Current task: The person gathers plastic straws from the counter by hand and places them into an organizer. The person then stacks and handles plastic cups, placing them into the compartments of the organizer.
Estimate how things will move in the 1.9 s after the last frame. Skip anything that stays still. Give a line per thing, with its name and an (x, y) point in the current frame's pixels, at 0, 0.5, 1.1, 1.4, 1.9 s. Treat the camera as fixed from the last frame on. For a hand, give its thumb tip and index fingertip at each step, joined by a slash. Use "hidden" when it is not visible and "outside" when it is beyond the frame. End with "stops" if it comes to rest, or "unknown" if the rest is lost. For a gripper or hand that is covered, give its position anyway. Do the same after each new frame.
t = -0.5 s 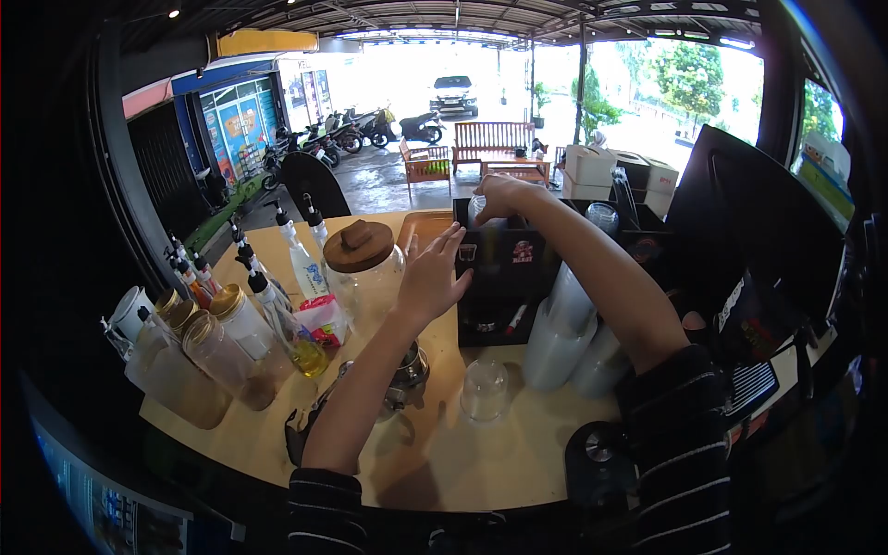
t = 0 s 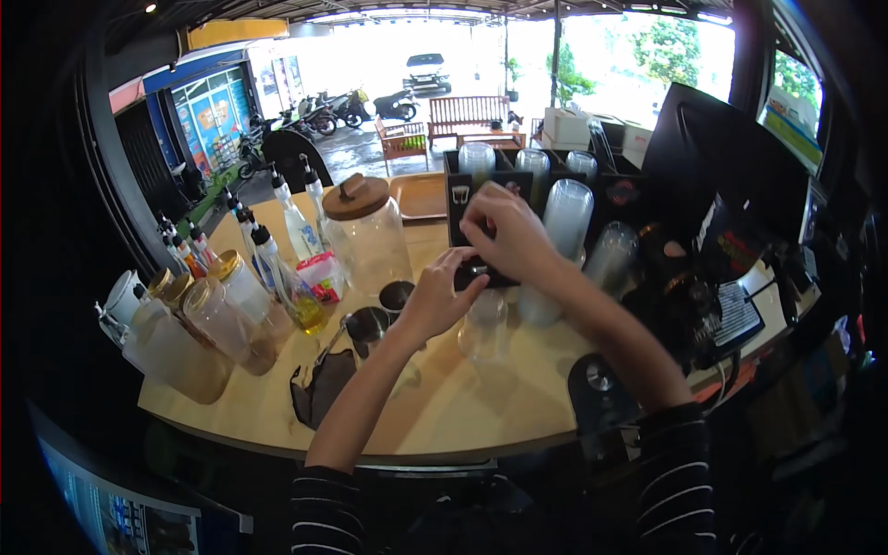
clear plastic cup with yellow print: (484, 330) (472, 316) (428, 337) (428, 338) (442, 336)
left hand: (488, 284)/(475, 250) (481, 329)/(447, 286) (403, 371)/(391, 321) (404, 380)/(391, 323) (418, 383)/(406, 321)
right hand: (470, 226)/(474, 220) (519, 332)/(520, 326) (468, 359)/(451, 344) (472, 356)/(450, 345) (488, 354)/(462, 344)

